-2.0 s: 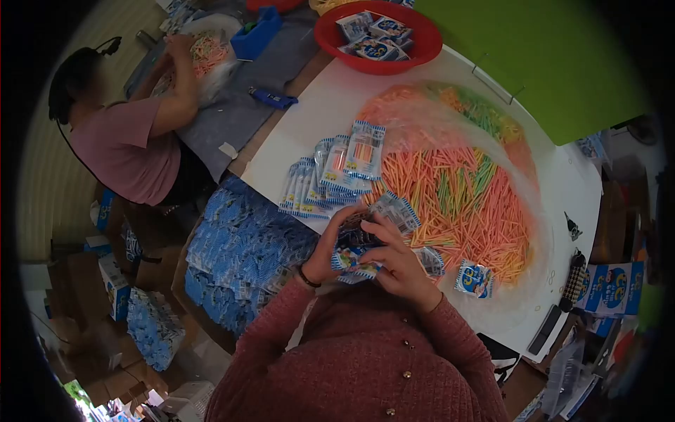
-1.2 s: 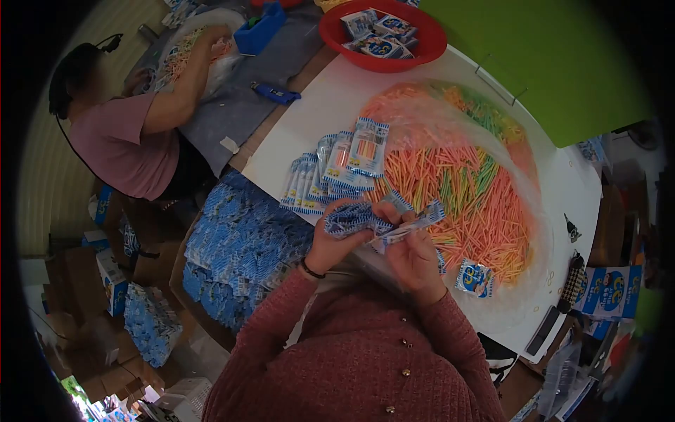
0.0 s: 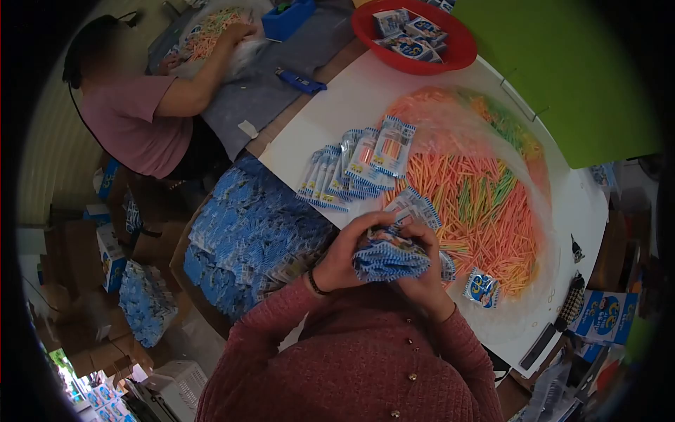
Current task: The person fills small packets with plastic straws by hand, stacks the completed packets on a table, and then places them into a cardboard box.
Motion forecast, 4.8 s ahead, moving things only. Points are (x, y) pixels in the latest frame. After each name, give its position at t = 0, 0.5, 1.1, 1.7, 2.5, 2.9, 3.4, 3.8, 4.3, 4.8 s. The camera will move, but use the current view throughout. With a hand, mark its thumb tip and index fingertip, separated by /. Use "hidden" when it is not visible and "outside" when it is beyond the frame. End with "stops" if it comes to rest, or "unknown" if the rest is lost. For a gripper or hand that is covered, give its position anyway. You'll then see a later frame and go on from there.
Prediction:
stack of blue and white packets: (390, 256) (316, 251) (231, 282) (249, 275) hidden hidden hidden hidden hidden hidden
stack of blue and white packets: (354, 165) (354, 165) (354, 165) (354, 165) (354, 165) (354, 165) (357, 161) (363, 166) (352, 192) (329, 175)
blue and white packet: (416, 210) (416, 210) (416, 210) (416, 210) (410, 222) (402, 174) (359, 170) (363, 178) hidden hidden
left hand: (389, 275)/(386, 214) (331, 268)/(300, 233) (238, 285)/(222, 282) (237, 281)/(222, 281) (407, 237)/(403, 217) (410, 198)/(394, 168) (353, 173)/(331, 165) (373, 164)/(347, 138) (355, 221)/(335, 172) (329, 207)/(303, 144)
right hand: (385, 273)/(405, 230) (388, 248)/(399, 213) (392, 245)/(386, 228) (400, 244)/(394, 227) (428, 251)/(434, 233) (420, 190)/(418, 180) (379, 176)/(383, 164) (379, 182)/(388, 159) (362, 209)/(380, 161) (338, 197)/(356, 142)

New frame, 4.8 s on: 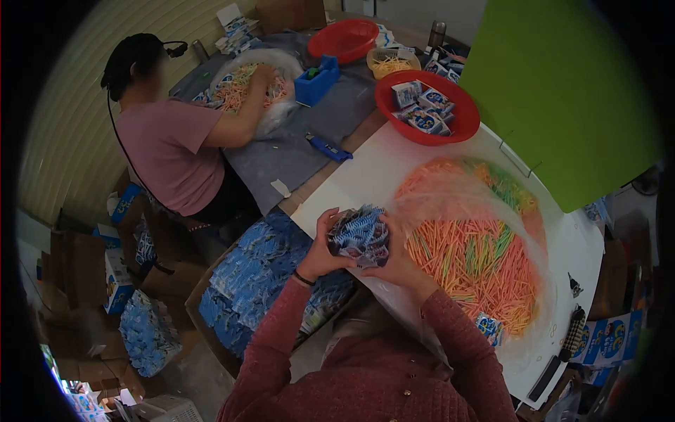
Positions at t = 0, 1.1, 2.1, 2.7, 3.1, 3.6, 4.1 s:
stack of blue and white packets: (359, 236) (352, 218) (234, 271) (214, 298) (217, 296) hidden hidden
left hand: (358, 263)/(337, 208) (350, 250)/(336, 191) (236, 273)/(216, 264) (227, 293)/(200, 280) (233, 281)/(204, 292) (333, 286)/(330, 274) (488, 331)/(494, 323)
right hand: (365, 255)/(385, 210) (352, 241)/(389, 192) (357, 237)/(380, 189) (355, 228)/(368, 194) (418, 305)/(434, 254) (536, 362)/(531, 359) (487, 363)/(486, 357)

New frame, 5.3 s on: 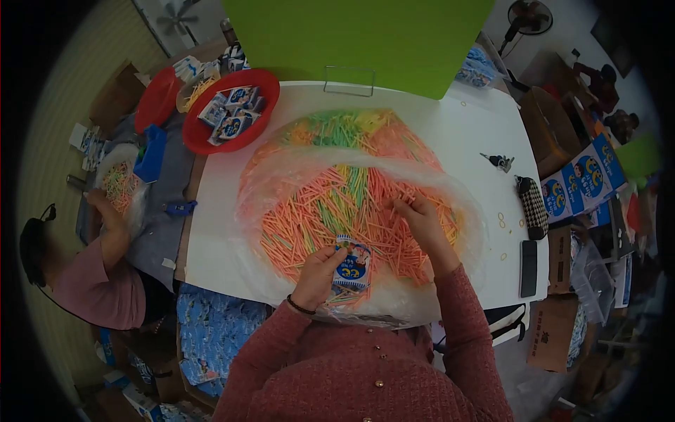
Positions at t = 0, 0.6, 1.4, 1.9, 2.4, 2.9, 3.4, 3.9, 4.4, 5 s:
blue and white packet: (352, 264) (357, 263) (342, 258) (338, 257) (343, 256) (348, 262) (353, 260) (352, 268) (353, 253) (334, 267)
small bunch of plastic straws: (401, 205) (385, 219) (411, 216) (410, 222) (388, 232) (374, 236) (374, 244) (360, 249) (350, 246) hidden
left hand: (342, 249)/(351, 251) (347, 249)/(360, 252) (334, 246)/(345, 248) (332, 248)/(341, 248) (336, 252)/(346, 252) (346, 263)/(352, 255) (351, 267)/(357, 257) (355, 272)/(361, 260) (346, 261)/(357, 245) (326, 270)/(326, 244)
right hand: (397, 199)/(392, 202) (381, 215)/(393, 213) (412, 209)/(404, 205) (410, 217)/(405, 216) (383, 234)/(379, 234) (378, 235)/(369, 239) (386, 235)/(378, 243) (353, 262)/(344, 245) (370, 250)/(372, 242) (353, 266)/(353, 256)

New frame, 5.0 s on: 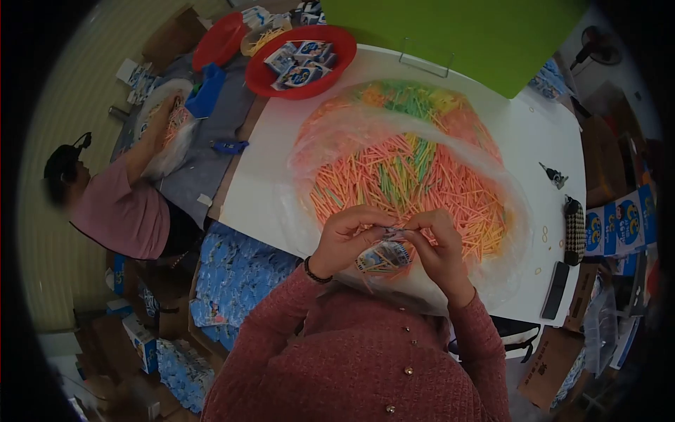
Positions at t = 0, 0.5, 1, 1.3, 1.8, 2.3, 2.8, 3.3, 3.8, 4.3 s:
blue and white packet: (388, 233) (275, 199) stops
blue and white packet: hidden (385, 256) (392, 249) (372, 221) (393, 227) (406, 229) (409, 220) (405, 228) (406, 237) (403, 240)
small bunch of plastic straws: hidden hidden hidden hidden (465, 215) (465, 212) (469, 213) (451, 213) (453, 219) (436, 227)
left hand: (380, 235)/(388, 207) (327, 218)/(319, 202) (372, 241)/(381, 228) (366, 217)/(370, 208) (383, 220)/(396, 218) (399, 222)/(409, 224) (403, 217)/(416, 219) (396, 224)/(409, 223) (394, 237)/(412, 222) (400, 240)/(410, 235)
right hand: (408, 236)/(412, 226) (444, 250)/(444, 246) (414, 271)/(416, 266) (440, 230)/(463, 227) (461, 218)/(464, 211) (461, 217)/(456, 209) (476, 206)/(469, 197) (451, 217)/(439, 220) (466, 214)/(453, 220) (436, 225)/(429, 230)

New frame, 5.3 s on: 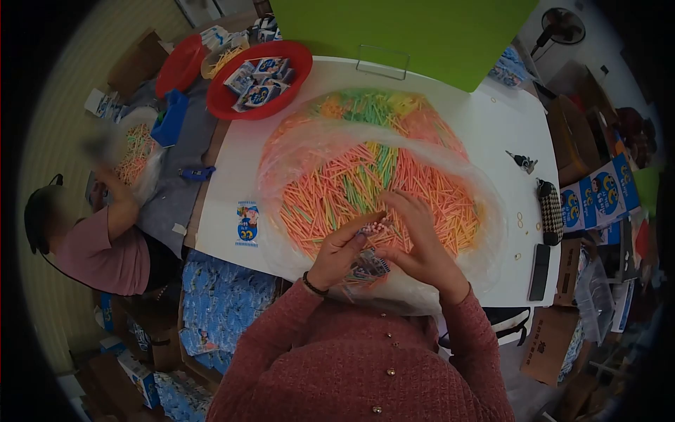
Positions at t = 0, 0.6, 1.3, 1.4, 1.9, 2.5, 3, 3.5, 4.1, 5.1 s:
blue and white packet: (371, 234) (294, 238) (242, 219) (242, 219) (242, 219) (242, 219) (242, 219) (242, 219) (242, 219) hidden
blue and white packet: hidden (366, 262) (366, 262) (366, 262) (343, 244) (362, 240) (371, 246) (370, 248) (370, 229) (241, 220)
small bunch of plastic straws: hidden hidden hidden hidden (432, 229) (438, 208) (424, 217) (395, 218) (380, 218) hidden
left hand: (365, 236)/(376, 214) (292, 232)/(279, 205) (359, 260)/(356, 251) (358, 252)/(358, 243) (341, 231)/(349, 221) (361, 235)/(372, 232) (371, 242)/(379, 233) (371, 242)/(380, 234) (374, 224)/(383, 204) (299, 224)/(284, 210)
right hand: (384, 234)/(387, 208) (375, 250)/(373, 237) (467, 237)/(465, 232) (466, 240)/(464, 230) (445, 235)/(440, 221) (434, 209)/(429, 199) (435, 205)/(426, 206) (399, 215)/(393, 212) (385, 231)/(387, 198) (461, 232)/(459, 229)

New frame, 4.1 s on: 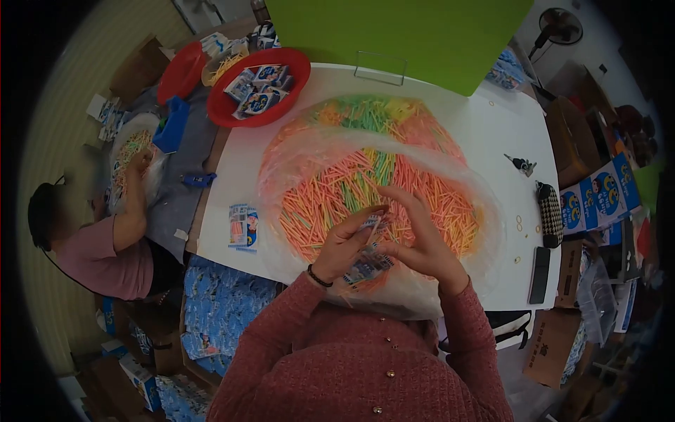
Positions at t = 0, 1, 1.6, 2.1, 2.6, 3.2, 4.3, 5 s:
blue and white packet: (368, 234) (242, 226) stops
blue and white packet: hidden (365, 264) (364, 253) (368, 243) (364, 238) (370, 249) stops
small bunch of plastic straws: hidden hidden hidden (424, 228) (425, 225) (419, 229) (402, 248) (374, 244)
left hand: (371, 229)/(380, 210) (298, 231)/(283, 216) (344, 249)/(350, 234) (360, 239)/(367, 223) (357, 235)/(364, 222) (366, 243)/(375, 233) (381, 266)/(387, 256) (376, 250)/(385, 230)
right hand: (380, 237)/(383, 205) (458, 237)/(456, 234) (415, 254)/(420, 236) (424, 233)/(421, 221) (429, 221)/(422, 218) (422, 227)/(410, 230) (396, 251)/(393, 252) (379, 264)/(378, 231)

